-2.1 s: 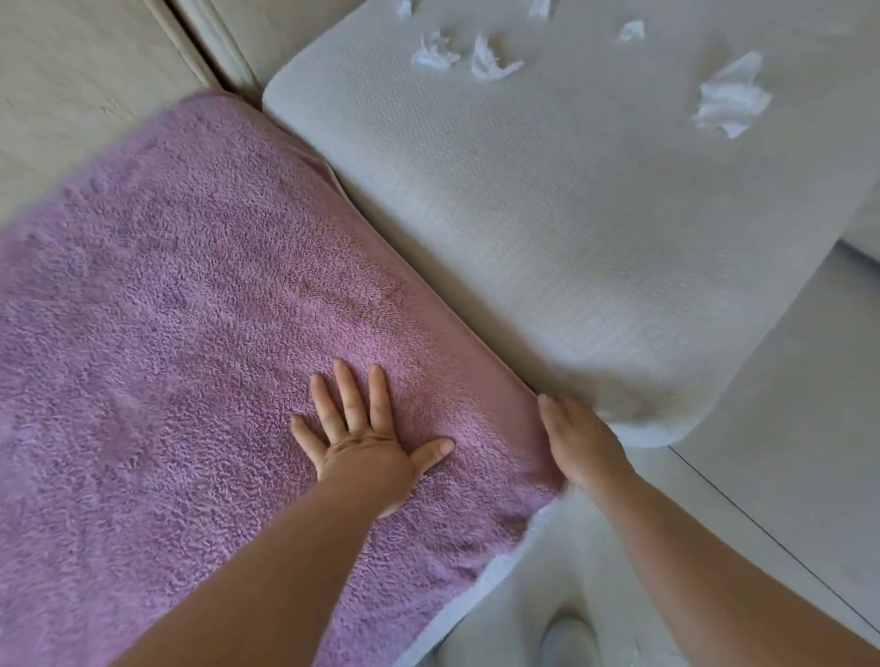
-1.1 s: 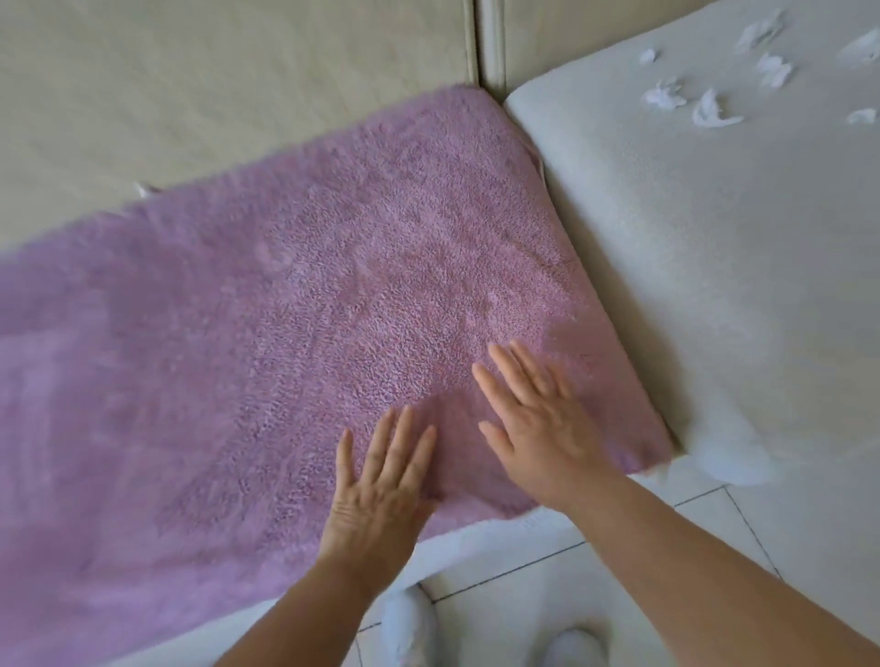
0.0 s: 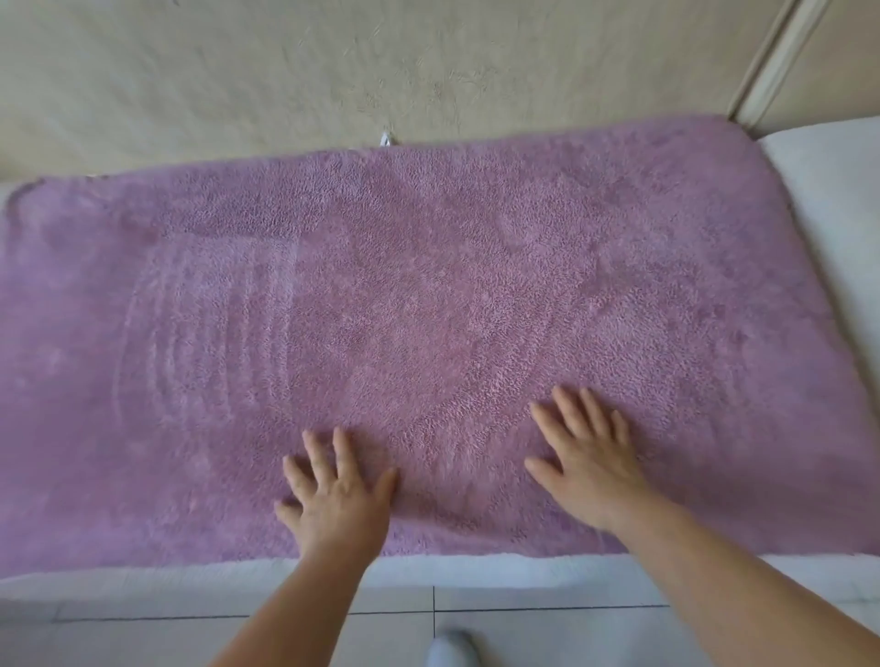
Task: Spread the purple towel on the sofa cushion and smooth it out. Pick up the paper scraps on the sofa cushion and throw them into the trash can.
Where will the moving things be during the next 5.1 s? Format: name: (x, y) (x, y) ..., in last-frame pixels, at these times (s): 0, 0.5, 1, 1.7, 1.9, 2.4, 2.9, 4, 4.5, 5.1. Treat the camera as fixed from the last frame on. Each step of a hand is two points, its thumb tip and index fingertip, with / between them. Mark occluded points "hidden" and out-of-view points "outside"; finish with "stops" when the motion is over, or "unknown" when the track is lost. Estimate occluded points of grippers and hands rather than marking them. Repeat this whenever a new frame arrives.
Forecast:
purple towel: (419, 351) (433, 331) (631, 248) stops
left hand: (391, 464)/(336, 422) (598, 452)/(557, 390) outside outside outside outside outside outside outside outside
right hand: (524, 456)/(528, 394) (674, 452)/(674, 395) outside outside outside outside outside outside outside outside

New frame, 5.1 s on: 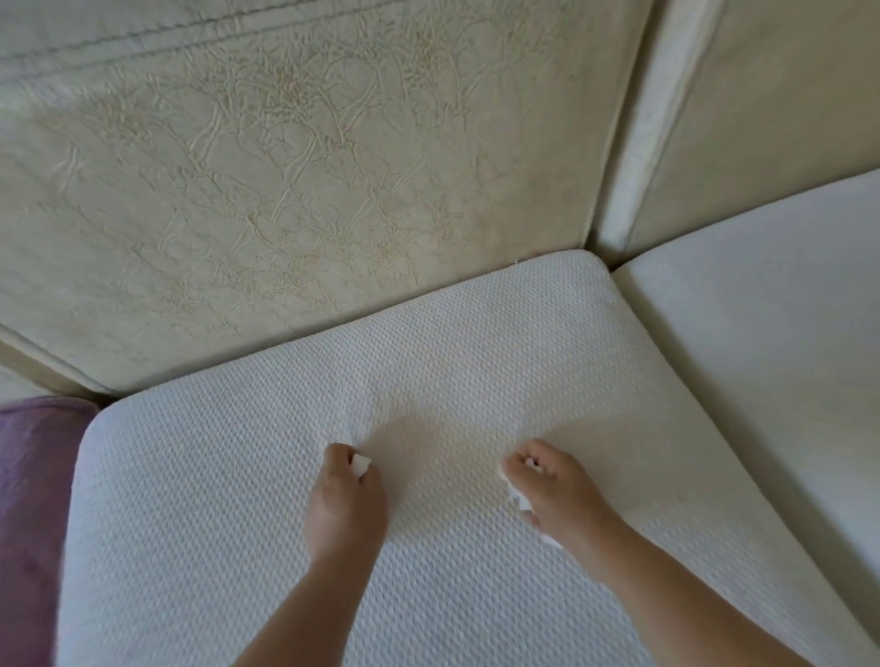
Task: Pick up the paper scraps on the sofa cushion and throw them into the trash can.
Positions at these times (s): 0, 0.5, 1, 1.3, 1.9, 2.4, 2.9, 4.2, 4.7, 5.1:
bunch of white paper scraps: (359, 465) outside outside hidden hidden hidden hidden hidden hidden hidden
bunch of white paper scraps: (524, 492) outside hidden hidden hidden hidden hidden hidden hidden hidden
left hand: (360, 463)/(363, 464) outside outside unknown
right hand: (500, 464)/(517, 483) outside unknown

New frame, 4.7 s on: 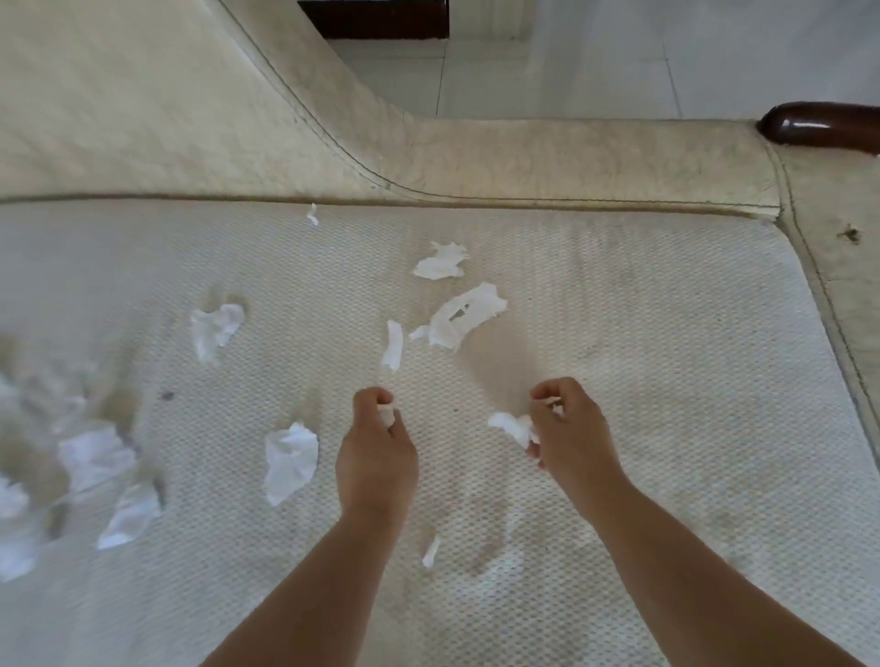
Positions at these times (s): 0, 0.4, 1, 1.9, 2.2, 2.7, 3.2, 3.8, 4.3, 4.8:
bunch of white paper scraps: (386, 415) (372, 370) (417, 350) (255, 436) (188, 454) (227, 467) (337, 453) (298, 448) (111, 377) (128, 367)
bunch of white paper scraps: (523, 426) (442, 304) (451, 322) (436, 519) (325, 444) (368, 486) (647, 523) (399, 420) (231, 324) (302, 241)
left hand: (391, 408)/(390, 397) (382, 355)/(356, 311) (405, 374)/(406, 366) (250, 428)/(232, 430) (204, 442)/(178, 434) (226, 464)/(210, 489) (342, 432)/(344, 445) (308, 421)/(301, 452) (93, 365)/(99, 351) (136, 358)/(104, 345)
right hand: (535, 402)/(527, 395) (417, 323)/(432, 332) (437, 303)/(447, 320) (414, 521)/(425, 517) (318, 421)/(316, 420) (354, 457)/(380, 484) (626, 491)/(665, 491) (373, 418)/(381, 420) (234, 310)/(239, 290) (284, 213)/(296, 192)

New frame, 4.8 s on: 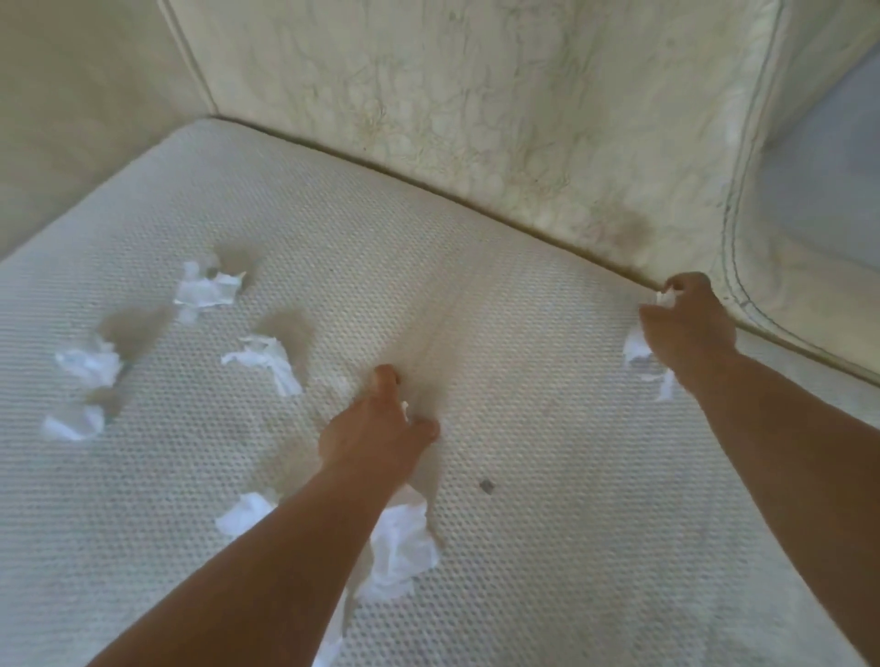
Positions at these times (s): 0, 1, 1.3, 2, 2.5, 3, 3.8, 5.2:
bunch of white paper scraps: (406, 410) (408, 403) (405, 427) (269, 530) (281, 597) (274, 534) (260, 503) (126, 397)
bunch of white paper scraps: (649, 344) (641, 370) (507, 502) (370, 617) (394, 459) (407, 445) (414, 445) (188, 384)
left hand: (432, 411)/(395, 376) (427, 407)/(390, 368) (413, 424)/(395, 404) (257, 523)/(229, 476) (300, 629)/(296, 572) (274, 546)/(259, 546) (273, 479)/(266, 490) (130, 381)/(121, 387)
right hand: (650, 306)/(665, 285) (628, 330)/(630, 338) (493, 466)/(497, 473) (323, 601)/(370, 511) (375, 434)/(435, 408) (417, 445)/(421, 418) (392, 439)/(420, 426) (166, 386)/(187, 368)

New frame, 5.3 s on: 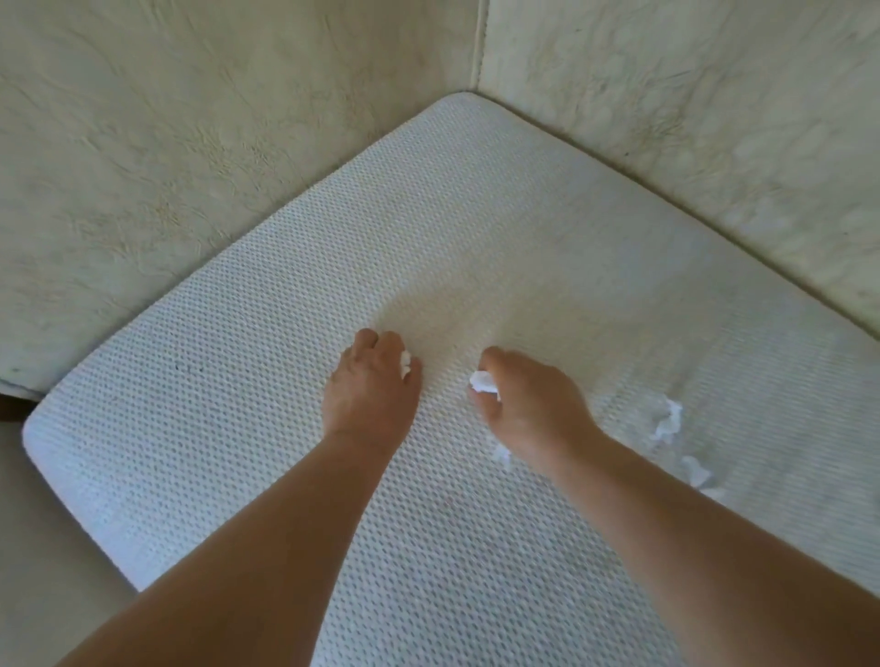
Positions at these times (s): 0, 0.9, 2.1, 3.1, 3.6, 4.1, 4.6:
bunch of white paper scraps: (406, 363) (707, 499) outside hidden hidden outside outside
bunch of white paper scraps: (485, 384) outside outside hidden hidden hidden outside
left hand: (413, 351)/(397, 355) (730, 503)/(708, 463) outside unknown
right hand: (468, 385)/(483, 370) outside outside unknown

